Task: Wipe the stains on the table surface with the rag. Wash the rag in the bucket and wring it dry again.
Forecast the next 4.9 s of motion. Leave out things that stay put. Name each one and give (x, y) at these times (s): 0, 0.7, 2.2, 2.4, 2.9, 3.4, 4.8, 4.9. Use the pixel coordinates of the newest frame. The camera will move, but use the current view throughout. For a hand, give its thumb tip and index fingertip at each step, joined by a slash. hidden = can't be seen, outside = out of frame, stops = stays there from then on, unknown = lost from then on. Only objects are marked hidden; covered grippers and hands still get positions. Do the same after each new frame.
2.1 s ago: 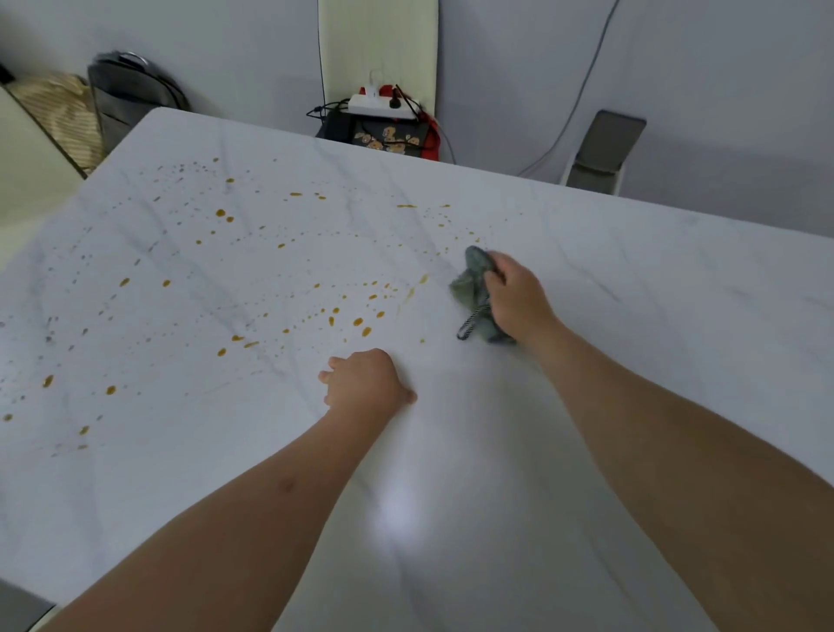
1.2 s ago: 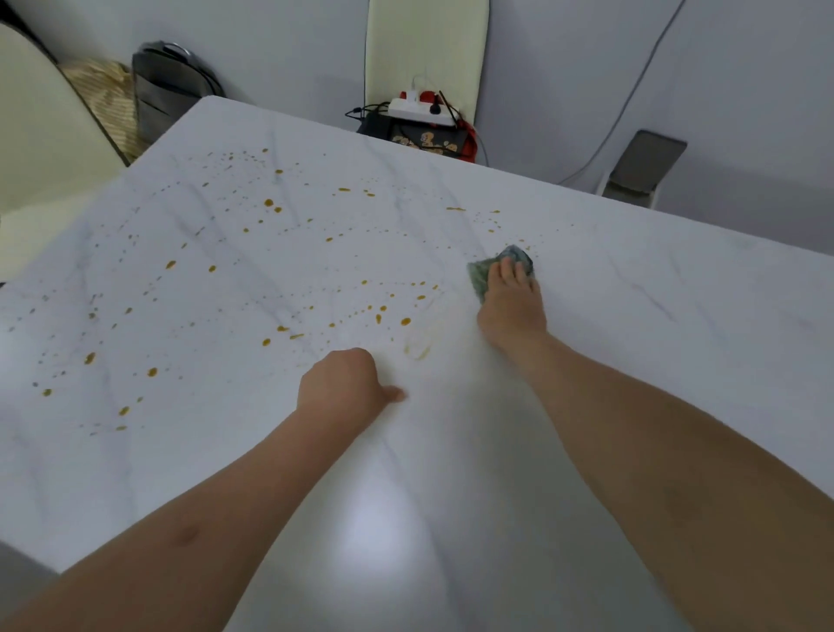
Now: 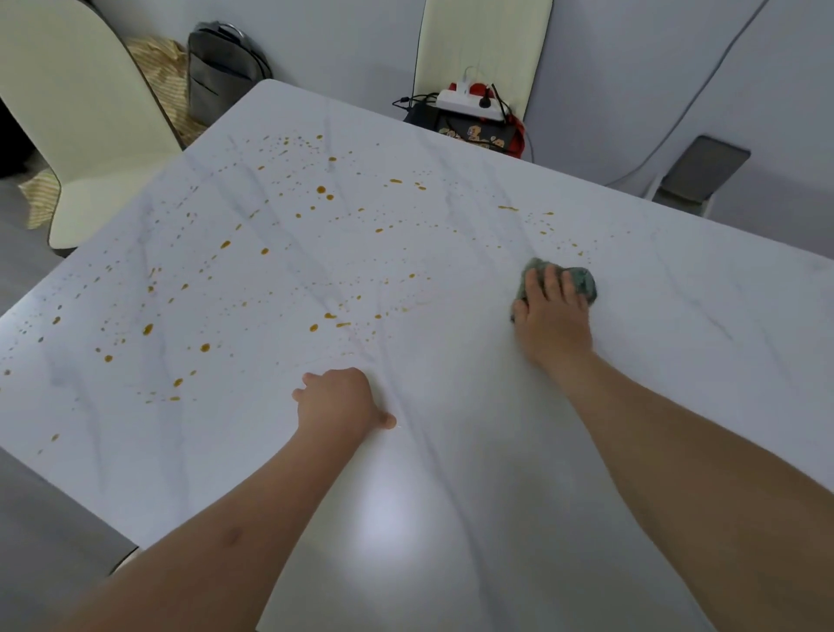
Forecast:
blue-green cleaning rag: (556, 287) (471, 288) (412, 378) (365, 451) (408, 590) outside outside outside
left hand: (389, 418)/(353, 406) (392, 421)/(356, 402) (353, 409)/(332, 403) (313, 457)/(314, 453) (329, 612)/outside outside outside outside
right hand: (521, 300)/(533, 274) (489, 289)/(475, 274) (416, 432)/(416, 396) (383, 507)/(371, 471) outside/(417, 608) outside outside outside

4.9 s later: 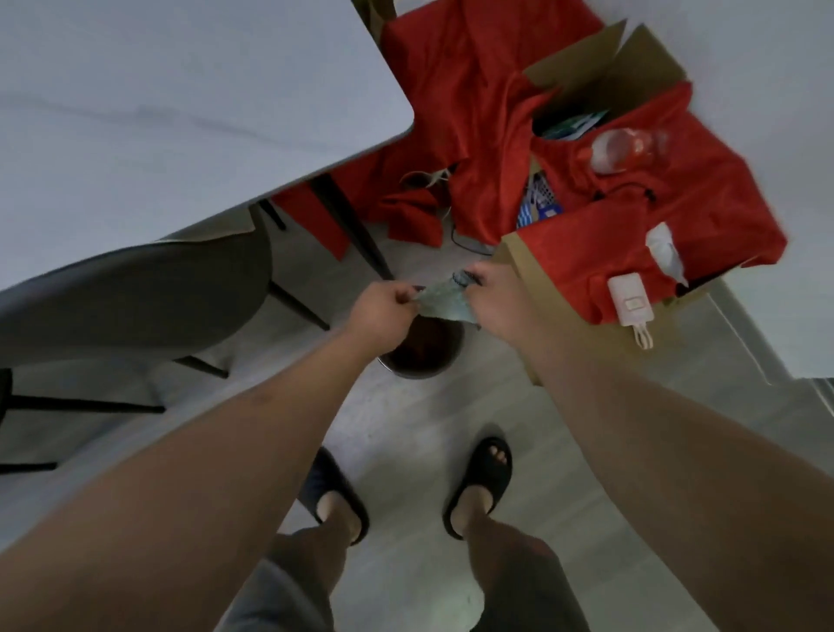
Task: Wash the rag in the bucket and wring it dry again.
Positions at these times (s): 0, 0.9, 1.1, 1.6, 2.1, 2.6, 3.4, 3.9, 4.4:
blue-green cleaning rag: (446, 300) (428, 339) (427, 332) (424, 312) (422, 330) (408, 347) (417, 356) (410, 333) hidden
left hand: (416, 303)/(418, 316) (416, 304)/(419, 309) (408, 307)/(416, 312) (432, 333)/(437, 323) (441, 328)/(436, 312) (408, 320)/(409, 320) (407, 319)/(413, 321) (405, 322)/(410, 322) (408, 315)/(411, 315)
right hand: (473, 291)/(459, 296) (420, 334)/(417, 329) (420, 345)/(422, 344) (420, 299)/(414, 303) (405, 304)/(418, 316) (412, 352)/(412, 341) (417, 362)/(418, 357) (407, 334)/(408, 328) (408, 358)/(415, 353)

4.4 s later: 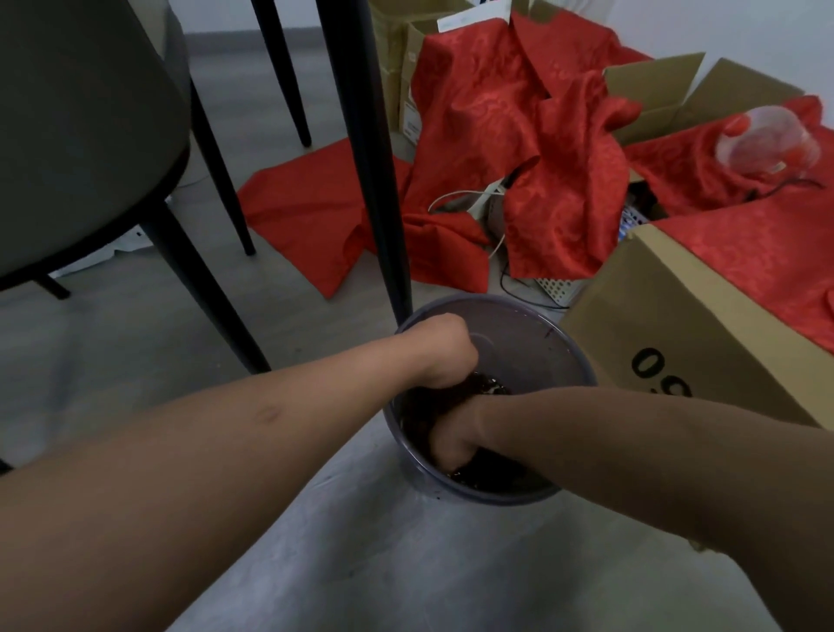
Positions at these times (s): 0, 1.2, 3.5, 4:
left hand: (458, 348)/(461, 356) (493, 369)/(509, 351) (559, 313)/(539, 346) (482, 337)/(486, 342)
right hand: (441, 463)/(451, 456) (494, 322)/(473, 346) (455, 329)/(445, 356) (528, 325)/(522, 321)

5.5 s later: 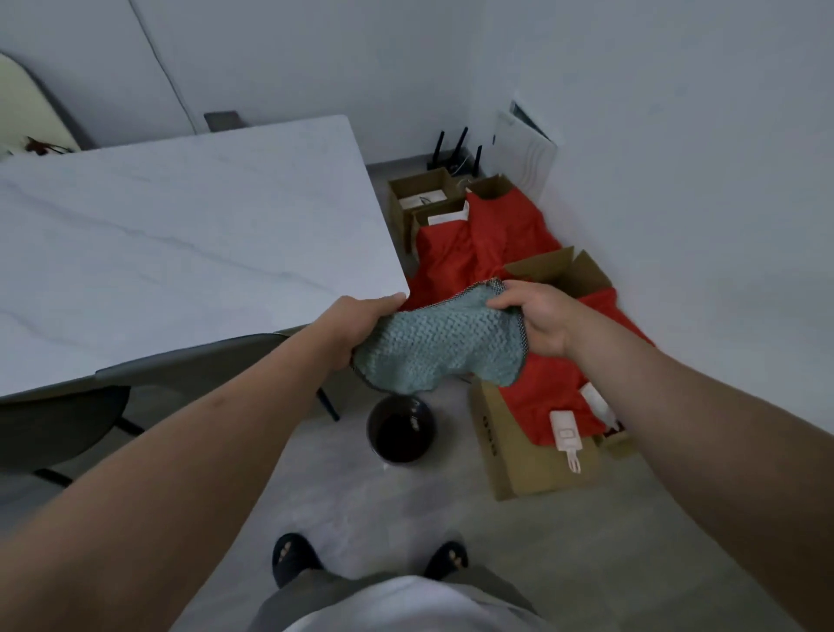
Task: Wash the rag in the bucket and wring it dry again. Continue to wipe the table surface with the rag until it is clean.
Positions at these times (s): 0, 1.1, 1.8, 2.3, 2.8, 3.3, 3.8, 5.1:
blue-green cleaning rag: (440, 341) (414, 282) (432, 249) (312, 255) (226, 262) (259, 246) (201, 216) (8, 279)
left hand: (408, 299)/(397, 318) (349, 288)/(376, 251) (362, 232)/(364, 246) (299, 239)/(309, 240) (162, 237)/(179, 255) (111, 263)/(124, 277) (93, 253)/(100, 261) outside
right hand: (488, 306)/(469, 307) (474, 296)/(458, 256) (495, 218)/(500, 230) (284, 234)/(311, 234) (229, 252)/(232, 247) (268, 232)/(258, 235) (210, 226)/(204, 227) outside/(13, 277)

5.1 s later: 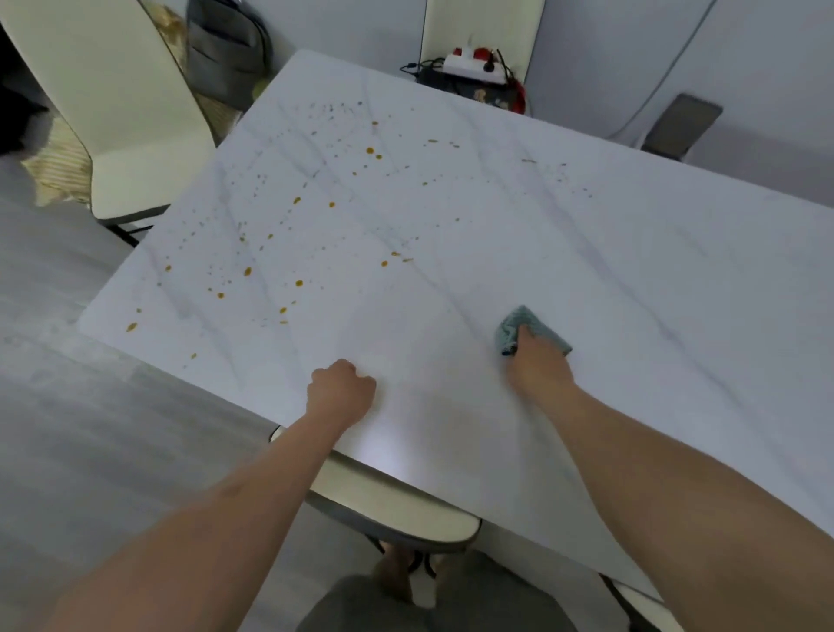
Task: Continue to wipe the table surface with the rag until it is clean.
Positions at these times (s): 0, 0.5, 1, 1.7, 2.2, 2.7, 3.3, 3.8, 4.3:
blue-green cleaning rag: (528, 332) (448, 285) (518, 350) (519, 458) (439, 429) (576, 444) (289, 387) (554, 391) (572, 328)
left hand: (362, 382)/(357, 379) (370, 384)/(369, 384) (354, 400)/(354, 376) (386, 443)/(397, 421) (388, 444)/(389, 442) (366, 414)/(373, 392) (261, 411)/(273, 407) (404, 395)/(408, 386) (550, 346)/(541, 328)
right hand: (516, 355)/(525, 325) (453, 314)/(454, 284) (518, 375)/(531, 345) (512, 492)/(521, 452) (438, 465)/(447, 421) (549, 473)/(575, 452) (288, 421)/(288, 392) (538, 418)/(570, 381) (571, 357)/(583, 318)

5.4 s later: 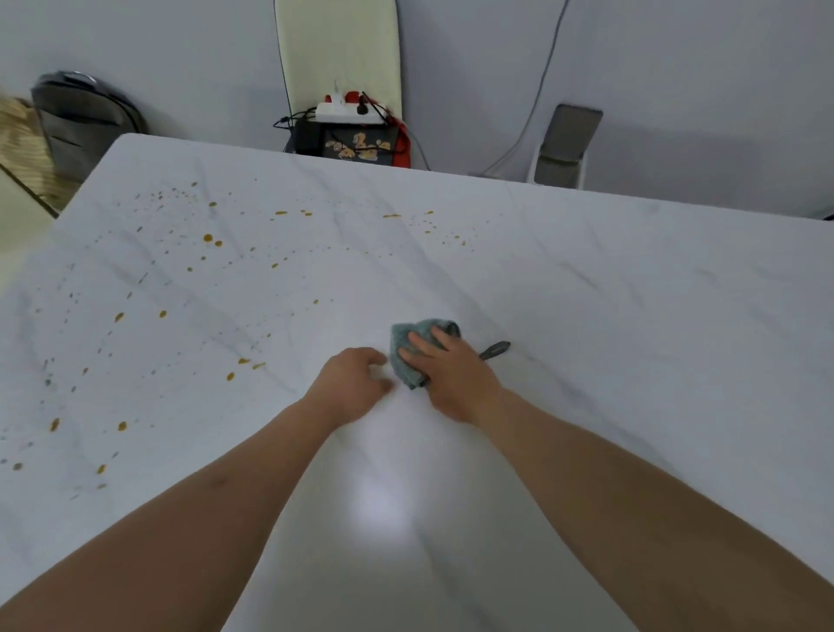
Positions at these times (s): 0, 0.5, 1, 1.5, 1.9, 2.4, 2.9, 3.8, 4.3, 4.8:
blue-green cleaning rag: (421, 348) (409, 292) (510, 309) (567, 215) (482, 227) (535, 232) (560, 247) (497, 252) (646, 272) (619, 276)
left hand: (392, 381)/(384, 364) (339, 385)/(341, 376) (377, 333)/(375, 325) (440, 264)/(433, 270) (446, 277)/(442, 275) (446, 293)/(433, 282) (425, 288)/(421, 285) (428, 292)/(426, 288) (427, 326)/(426, 300) (512, 264)/(508, 256)
right hand: (432, 383)/(407, 352) (398, 315)/(396, 284) (505, 338)/(500, 300) (553, 237)/(555, 207) (480, 249)/(465, 221) (516, 248)/(520, 223) (576, 257)/(558, 250) (476, 257)/(479, 242) (620, 277)/(638, 258) (597, 291)/(609, 265)

